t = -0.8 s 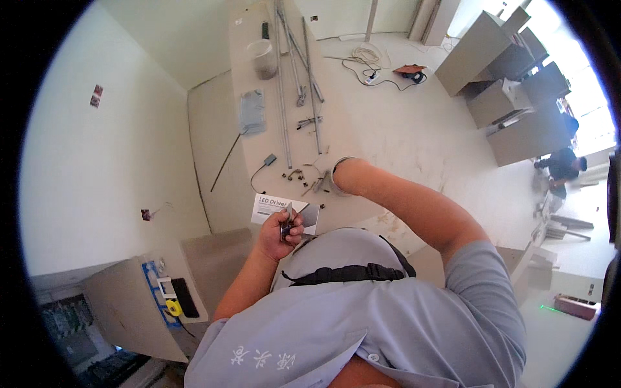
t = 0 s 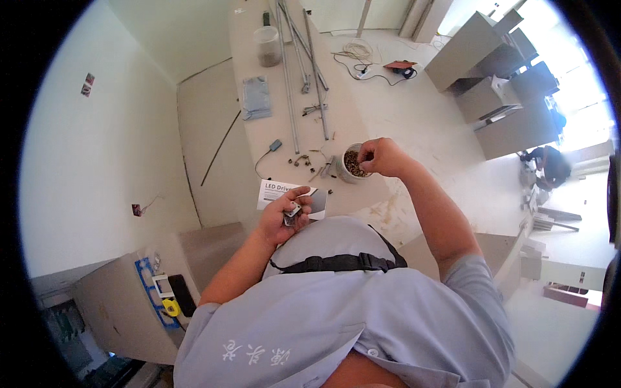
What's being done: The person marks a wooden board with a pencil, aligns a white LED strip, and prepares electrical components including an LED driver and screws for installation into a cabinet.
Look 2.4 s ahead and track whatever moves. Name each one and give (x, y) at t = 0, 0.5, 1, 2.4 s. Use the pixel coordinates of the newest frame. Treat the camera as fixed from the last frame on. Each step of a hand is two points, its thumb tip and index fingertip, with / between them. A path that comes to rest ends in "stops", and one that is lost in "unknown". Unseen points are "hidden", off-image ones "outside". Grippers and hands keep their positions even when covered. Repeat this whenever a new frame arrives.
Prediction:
white plastic tub of screws: (355, 164) (355, 164) (368, 202) (285, 332)
small metal brackets: (292, 213) (309, 210) (314, 214) hidden
cordless drill: hidden hidden (501, 315) (543, 268)
left hand: (292, 204)/(305, 191) (317, 193)/(327, 190) (328, 192)/(327, 206) (279, 337)/(279, 329)
right hand: (365, 167)/(363, 162) (364, 180)/(362, 173) (361, 226)/(361, 222) (523, 257)/(526, 251)

